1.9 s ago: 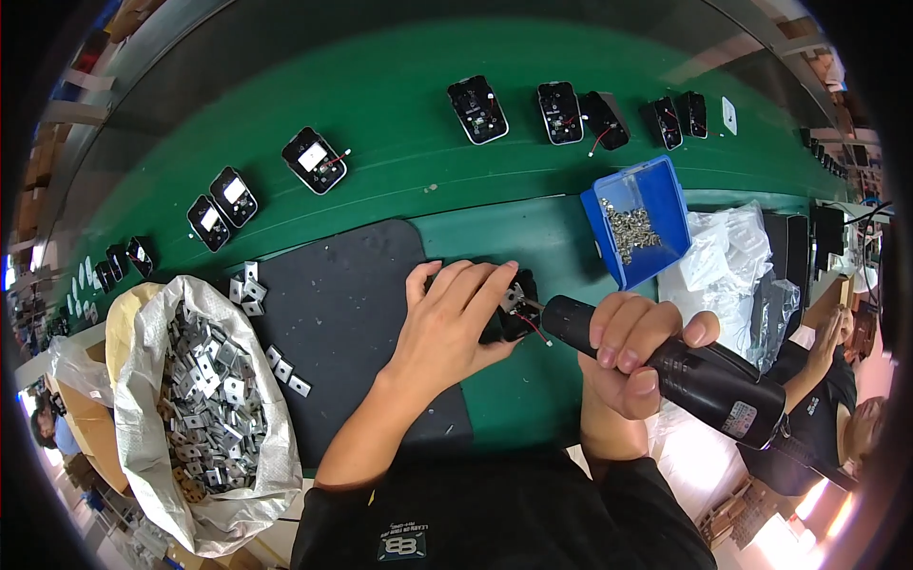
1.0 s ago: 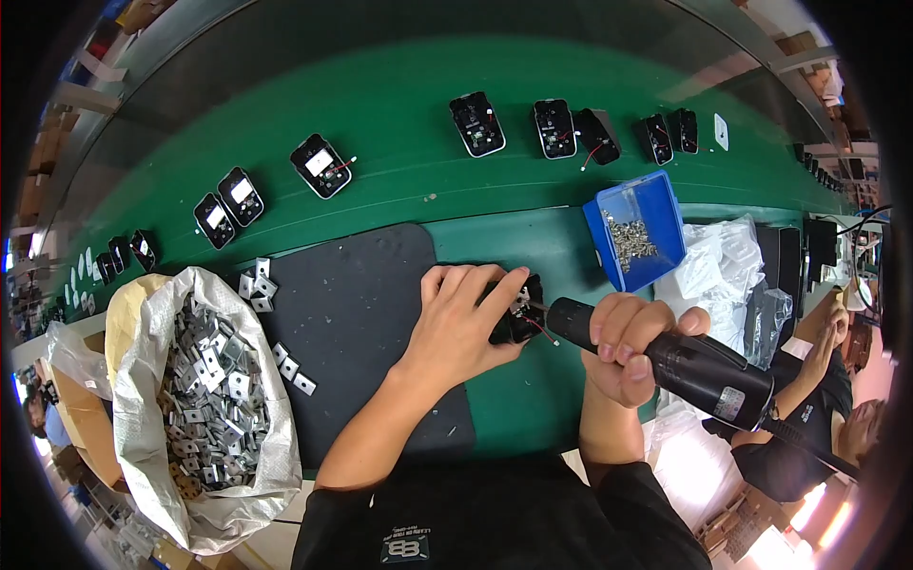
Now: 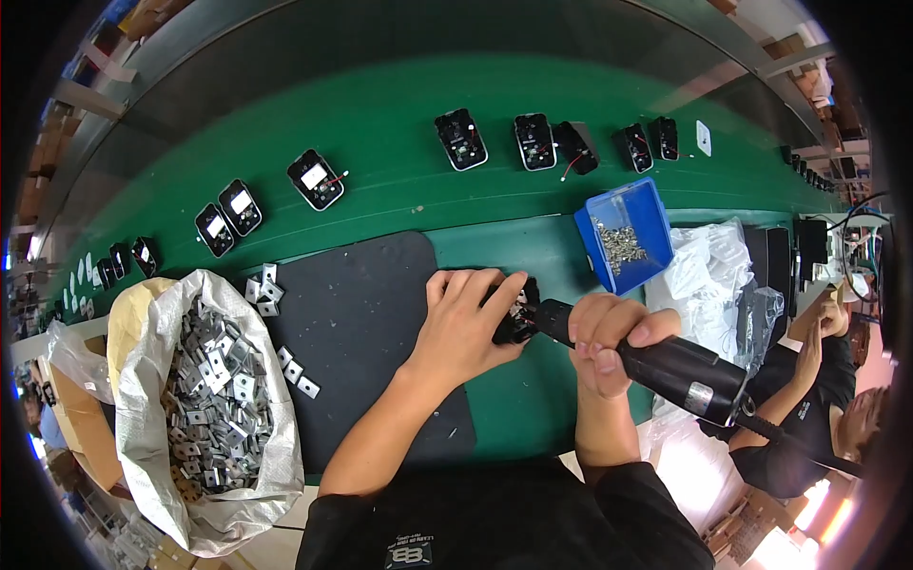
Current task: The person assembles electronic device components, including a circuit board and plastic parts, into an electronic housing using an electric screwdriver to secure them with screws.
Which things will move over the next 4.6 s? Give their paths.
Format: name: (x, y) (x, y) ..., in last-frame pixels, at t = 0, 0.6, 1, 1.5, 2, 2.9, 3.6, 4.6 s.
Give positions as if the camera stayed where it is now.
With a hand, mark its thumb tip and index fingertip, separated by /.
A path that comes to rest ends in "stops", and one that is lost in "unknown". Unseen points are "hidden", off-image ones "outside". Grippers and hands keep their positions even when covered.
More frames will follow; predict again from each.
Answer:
black electric screwdriver: (649, 359) (637, 358) (617, 359) (636, 361) (753, 375) (742, 293) (731, 370) (713, 403)
black housing with circuit board: (515, 309) (520, 310) (518, 322) (515, 308) (455, 249) hidden (337, 183) (337, 183)
black housing with circuit board: (461, 140) (461, 140) (461, 140) (461, 140) (461, 140) (452, 132) (488, 329) (514, 339)
left hand: (513, 339)/(523, 278) (508, 337)/(519, 273) (503, 342)/(514, 279) (510, 333)/(517, 273) (447, 281)/(435, 205) (439, 183)/(404, 108) (493, 360)/(529, 336) (279, 320)/(275, 311)
right hand: (591, 350)/(642, 333) (568, 362)/(605, 338) (545, 359)/(587, 318) (552, 359)/(590, 336) (727, 390)/(797, 326) (718, 279)/(760, 246) (733, 385)/(778, 336) (700, 422)/(746, 376)

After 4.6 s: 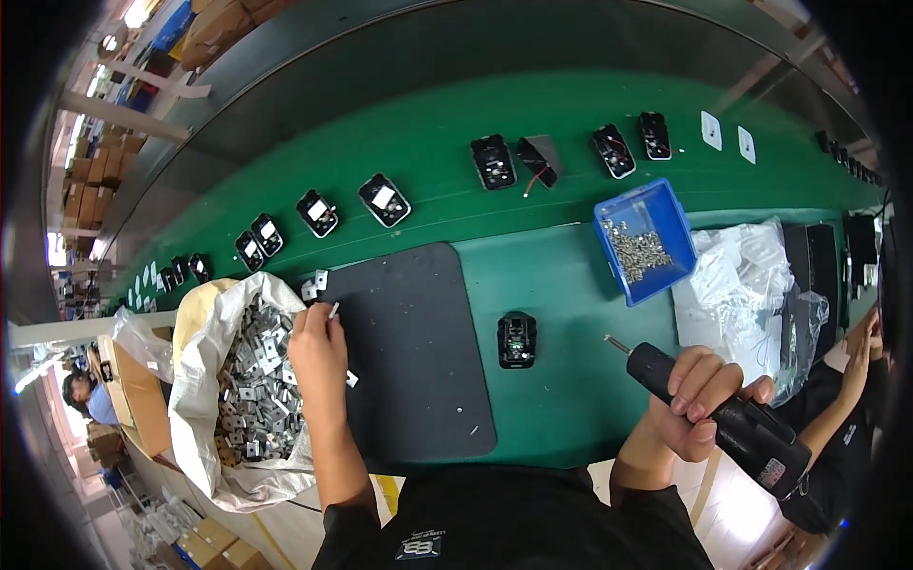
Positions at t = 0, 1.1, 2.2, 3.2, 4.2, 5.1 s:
black electric screwdriver: (720, 416) (711, 435) (676, 457) (635, 388) (736, 255) (767, 376)
black housing with circuit board: (516, 341) (516, 341) (516, 341) (524, 339) (389, 192) (389, 192)
black housing with circuit board: (494, 161) (494, 161) (494, 161) (494, 161) (494, 161) (541, 342)
small metal plate with hole: (334, 309) (523, 328) hidden (529, 333) (388, 188) (388, 188)
left hand: (331, 319)/(328, 312) (517, 342)/(524, 309) (532, 400)/(539, 322) (532, 375)/(538, 313) (420, 227)/(390, 152) (537, 379)/(550, 311)
right hand: (702, 436)/(762, 389) (695, 462)/(750, 416) (651, 492)/(708, 447) (580, 382)/(630, 362) (700, 228)/(744, 201) (773, 385)/(818, 344)

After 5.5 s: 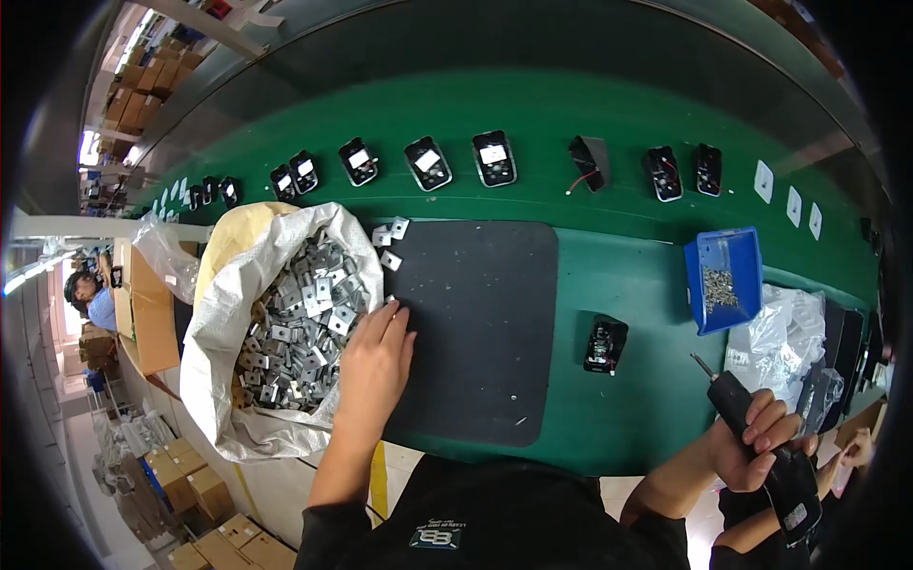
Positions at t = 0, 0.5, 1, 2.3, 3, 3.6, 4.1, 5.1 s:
black electric screwdriver: (766, 452) (764, 466) (755, 454) (730, 475) (721, 491) (727, 449) (711, 393) (723, 404)
black housing with circuit board: (605, 343) (605, 343) (605, 343) (605, 343) (605, 343) (605, 343) (593, 340) (591, 314)
small metal plate with hole: (401, 333) (413, 350) (486, 355) (595, 325) (595, 325) (595, 325) (597, 333) (595, 303)
left hand: (407, 337)/(403, 311) (405, 359)/(404, 339) (473, 364)/(469, 354) (606, 399)/(612, 372) (592, 403)/(609, 392) (585, 398)/(617, 361) (575, 373)/(601, 312) (577, 347)/(598, 284)
right hand: (764, 466)/(805, 442) (734, 459)/(780, 447) (740, 465)/(785, 446) (705, 505)/(771, 485) (691, 527)/(755, 499) (699, 482)/(754, 445) (667, 400)/(723, 372) (696, 425)/(745, 388)

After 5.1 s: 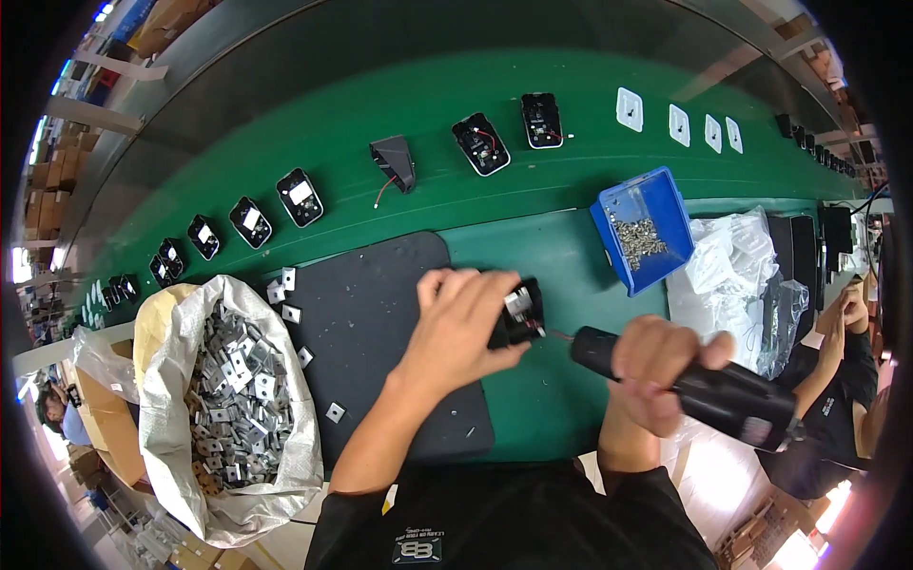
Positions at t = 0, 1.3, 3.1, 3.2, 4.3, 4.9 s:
black electric screwdriver: (688, 385) (746, 285) (725, 456) (722, 456) (710, 468) (686, 427)
black housing with circuit board: (516, 313) (415, 199) stops
black housing with circuit board: (394, 162) (441, 263) (556, 352) stops
small metal plate with hole: (518, 301) (349, 204) stops
small metal plate with hole: hidden hidden (533, 355) (542, 353) (550, 340) (550, 340)
left hand: (515, 347)/(517, 279) (464, 304)/(451, 208) (508, 358)/(506, 348) (525, 361)/(525, 351) (566, 395)/(572, 380) (524, 391)/(547, 314)
right hand: (661, 416)/(710, 360) (731, 268)/(775, 239) (702, 484)/(767, 466) (698, 484)/(763, 467) (686, 508)/(747, 483) (644, 442)/(697, 413)

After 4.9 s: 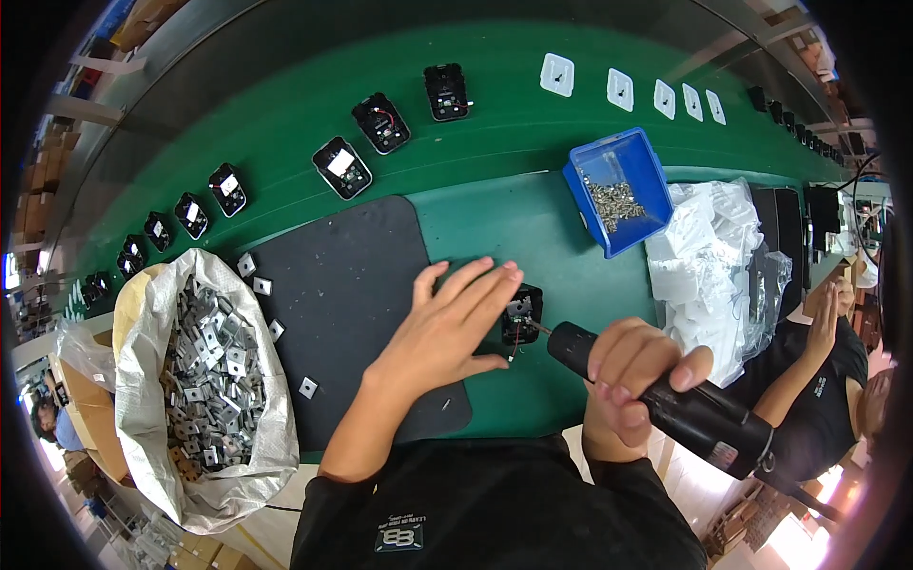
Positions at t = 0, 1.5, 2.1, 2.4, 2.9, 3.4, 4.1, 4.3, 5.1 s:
black electric screwdriver: (668, 395) (649, 364) (711, 193) (717, 199) (730, 226) (754, 292) (747, 356) (746, 358) (736, 415)
black housing with circuit board: (521, 313) (520, 312) (508, 119) (473, 116) stops
black housing with circuit board: (447, 91) (447, 91) (447, 91) (447, 91) (448, 190) (497, 299) stops
small metal plate with hole: (521, 306) (526, 304) (511, 114) (472, 112) stops
small metal plate with hole: (308, 388) (308, 388) hidden hidden hidden hidden (329, 389) (333, 393) (491, 293)
left hand: (497, 360)/(517, 278) (516, 350)/(537, 284) (492, 160)/(510, 88) (418, 149)/(418, 59) (455, 244)/(436, 159) (347, 371)/(330, 345) (331, 392)/(319, 381) (333, 401)/(319, 392) (487, 296)/(477, 289)
right hand: (621, 410)/(679, 379) (584, 369)/(634, 349) (663, 166)/(708, 141) (671, 171)/(719, 145) (707, 211)/(751, 176) (748, 285)/(790, 244) (733, 362)/(785, 310) (728, 360)/(780, 310) (704, 427)/(760, 379)

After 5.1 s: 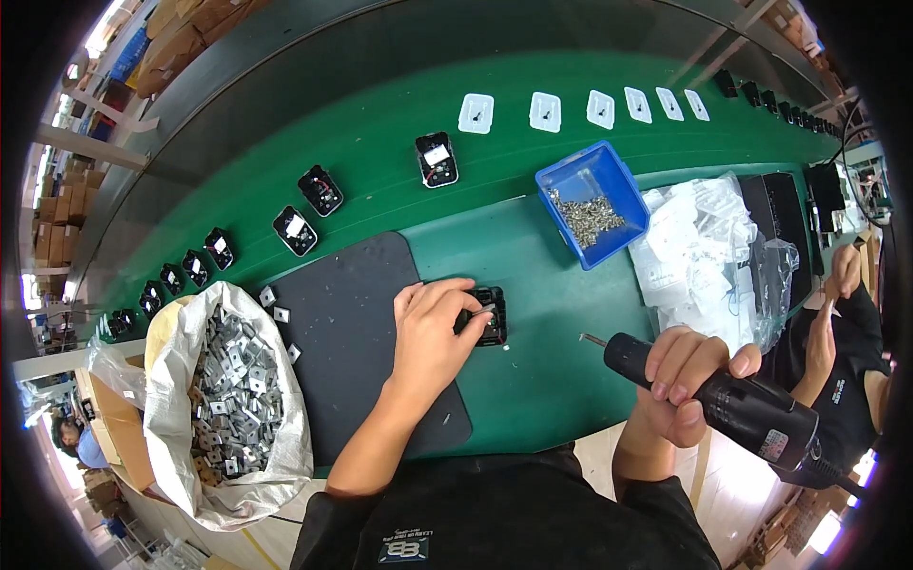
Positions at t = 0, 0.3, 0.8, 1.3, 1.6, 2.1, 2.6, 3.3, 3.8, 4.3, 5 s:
black electric screwdriver: (716, 399) (692, 398) (673, 425) (678, 423) (665, 421) (635, 382) (616, 352) (605, 353) (608, 350) (598, 347) (671, 192)
black housing with circuit board: (486, 316) (486, 316) (486, 316) (486, 316) (486, 316) (486, 316) (491, 321) (489, 320) (490, 320) (493, 318) (434, 158)
small metal plate with hole: (484, 312) (484, 311) (487, 308) (487, 308) (487, 308) (487, 308) (493, 311) (491, 311) (492, 312) (467, 238) (435, 152)
left hand: (482, 316)/(472, 310) (484, 319)/(481, 284) (524, 380)/(523, 357) (530, 393)/(531, 377) (525, 392)/(520, 375) (489, 367)/(483, 287) (498, 352)/(499, 288) (494, 353)/(500, 290) (496, 353)/(501, 290) (494, 352)/(503, 291) (439, 188)/(428, 125)
right hand: (682, 415)/(739, 359) (651, 414)/(707, 375) (636, 460)/(704, 419) (649, 466)/(710, 421) (633, 463)/(689, 422) (593, 414)/(653, 374) (562, 353)/(613, 320) (552, 354)/(598, 330) (559, 354)/(609, 322) (541, 351)/(582, 331) (618, 169)/(662, 139)

